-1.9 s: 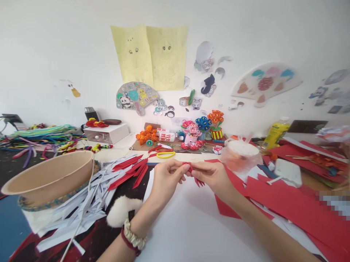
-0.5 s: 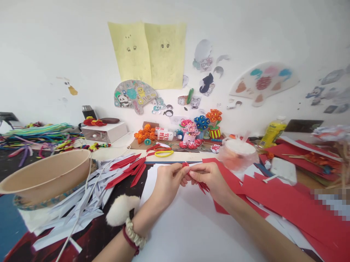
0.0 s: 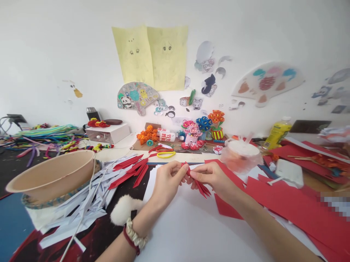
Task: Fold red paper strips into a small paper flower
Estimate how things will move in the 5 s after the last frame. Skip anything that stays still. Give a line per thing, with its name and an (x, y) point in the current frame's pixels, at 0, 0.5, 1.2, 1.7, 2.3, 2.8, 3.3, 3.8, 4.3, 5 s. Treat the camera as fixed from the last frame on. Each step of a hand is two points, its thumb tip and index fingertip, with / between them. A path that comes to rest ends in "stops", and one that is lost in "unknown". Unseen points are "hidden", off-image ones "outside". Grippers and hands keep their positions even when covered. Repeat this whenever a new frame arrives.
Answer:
tied bundle of red and white paper strips: (190, 174) (188, 168) (190, 163) (191, 163) (186, 165) (190, 168) (193, 164) (201, 160) (201, 161) (191, 165)
left hand: (190, 164)/(187, 176) (190, 171)/(186, 164) (180, 164)/(176, 163) (184, 168)/(182, 160) (183, 164)/(182, 173) (188, 168)/(186, 178) (188, 161)/(192, 177) (185, 163)/(187, 176) (185, 174)/(189, 175) (188, 164)/(189, 169)
right hand: (189, 173)/(188, 183) (190, 171)/(185, 169) (197, 168)/(198, 163) (199, 165)/(199, 163) (203, 163)/(191, 160) (207, 162)/(197, 161) (209, 164)/(195, 155) (208, 154)/(201, 151) (210, 153)/(203, 151) (201, 164)/(194, 156)

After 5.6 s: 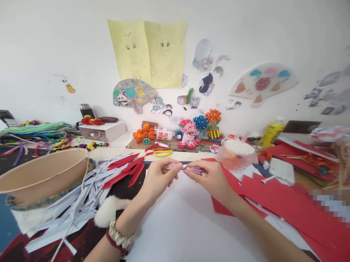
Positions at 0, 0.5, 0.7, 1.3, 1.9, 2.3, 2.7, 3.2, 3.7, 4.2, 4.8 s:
tied bundle of red and white paper strips: (184, 167) (187, 170) (188, 172) (186, 170) (189, 172) (186, 170) (188, 171) (187, 169) (189, 172) (180, 164) (181, 161)
left hand: (185, 164)/(183, 169) (187, 165)/(185, 174) (190, 168)/(190, 176) (184, 163)/(183, 175) (188, 166)/(186, 177) (184, 163)/(182, 176) (188, 165)/(187, 177) (185, 161)/(181, 177) (188, 164)/(185, 178) (173, 153)/(170, 176) (180, 163)/(178, 158)
right hand: (185, 171)/(185, 172) (190, 175)/(187, 180) (190, 176)/(187, 180) (188, 175)/(185, 177) (192, 179)/(188, 181) (190, 173)/(187, 179) (195, 175)/(192, 183) (190, 173)/(186, 176) (191, 178)/(187, 181) (192, 167)/(187, 165) (192, 164)/(190, 161)

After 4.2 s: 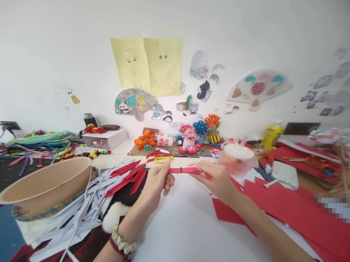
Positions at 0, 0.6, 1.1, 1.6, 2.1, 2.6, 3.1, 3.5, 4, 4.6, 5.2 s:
tied bundle of red and white paper strips: (181, 170) (182, 168) (182, 168) (186, 173) (192, 177) (194, 177) (190, 175) (192, 177) (190, 175) (188, 174) (189, 178)
left hand: (174, 160)/(171, 183) (181, 169)/(179, 164) (178, 169)/(177, 167) (184, 176)/(184, 177) (190, 181)/(191, 180) (191, 181)/(193, 181) (189, 175)/(186, 179) (192, 178)/(189, 181) (191, 175)/(188, 177) (188, 171)/(183, 177) (186, 174)/(182, 184)
right hand: (193, 173)/(188, 171) (193, 170)/(191, 167) (192, 170)/(189, 163) (191, 175)/(187, 175) (198, 179)/(193, 178) (201, 177)/(193, 177) (192, 179)/(188, 180) (196, 181)/(191, 181) (196, 180)/(188, 179) (192, 178)/(190, 180) (195, 184)/(194, 187)

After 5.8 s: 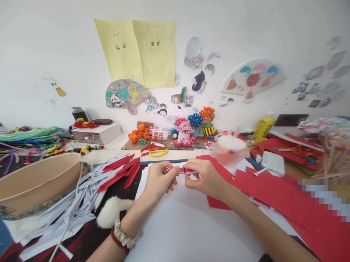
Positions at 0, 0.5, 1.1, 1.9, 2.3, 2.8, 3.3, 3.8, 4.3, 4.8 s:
tied bundle of red and white paper strips: (183, 170) (179, 171) (179, 170) (179, 170) (181, 169) (180, 161) (180, 160) (179, 160) (180, 163) (180, 165)
left hand: (179, 168)/(176, 177) (175, 165)/(172, 178) (175, 166)/(172, 179) (175, 164)/(172, 177) (177, 164)/(174, 178) (176, 162)/(173, 165) (172, 159)/(172, 164) (172, 159)/(172, 163) (177, 169)/(178, 162) (175, 169)/(176, 166)
right hand: (189, 175)/(188, 179) (183, 173)/(179, 176) (186, 172)/(182, 177) (184, 173)/(181, 174) (187, 173)/(181, 173) (189, 160)/(184, 158) (189, 160)/(188, 160) (186, 165)/(184, 153) (186, 166)/(183, 163) (185, 169)/(182, 164)

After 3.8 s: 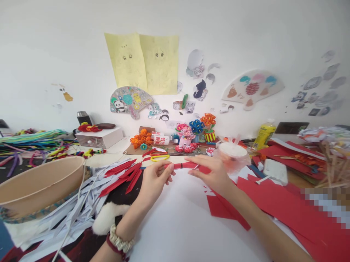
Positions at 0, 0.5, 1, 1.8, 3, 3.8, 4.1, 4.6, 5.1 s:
left hand: (175, 165)/(174, 168) (179, 174)/(180, 168) (177, 175)/(178, 172) (179, 175)/(176, 170) (171, 167)/(168, 167) (176, 172)/(177, 175) (176, 172)/(177, 174) (177, 170)/(178, 171) (182, 174)/(178, 168)
right hand: (189, 170)/(186, 158) (189, 171)/(185, 168) (187, 175)/(184, 170) (187, 169)/(187, 168) (188, 168)/(185, 165) (181, 176)/(177, 172) (181, 175)/(176, 171) (184, 175)/(177, 174) (182, 183)/(174, 169)

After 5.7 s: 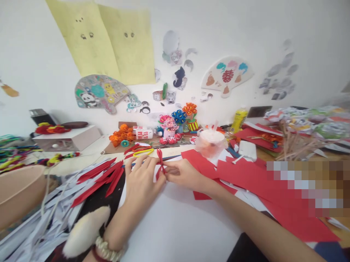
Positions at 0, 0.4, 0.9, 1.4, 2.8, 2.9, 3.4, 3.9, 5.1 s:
tied bundle of red and white paper strips: (162, 164) (162, 166) (162, 166) (166, 172) (164, 170) (164, 169) (165, 170) (163, 167) (168, 175)
left hand: (160, 170)/(162, 165) (158, 168)/(161, 169) (159, 168)/(162, 171) (163, 174)/(167, 174) (163, 172)/(164, 171) (162, 171)/(163, 171) (164, 172)/(165, 171) (163, 170)/(163, 168) (167, 176)/(168, 177)
right hand: (164, 177)/(155, 171) (169, 173)/(172, 182) (167, 169)/(166, 174) (166, 172)/(163, 167) (167, 169)/(166, 170) (167, 169)/(167, 170) (167, 171)/(164, 171) (164, 172)/(162, 167) (176, 174)/(171, 176)

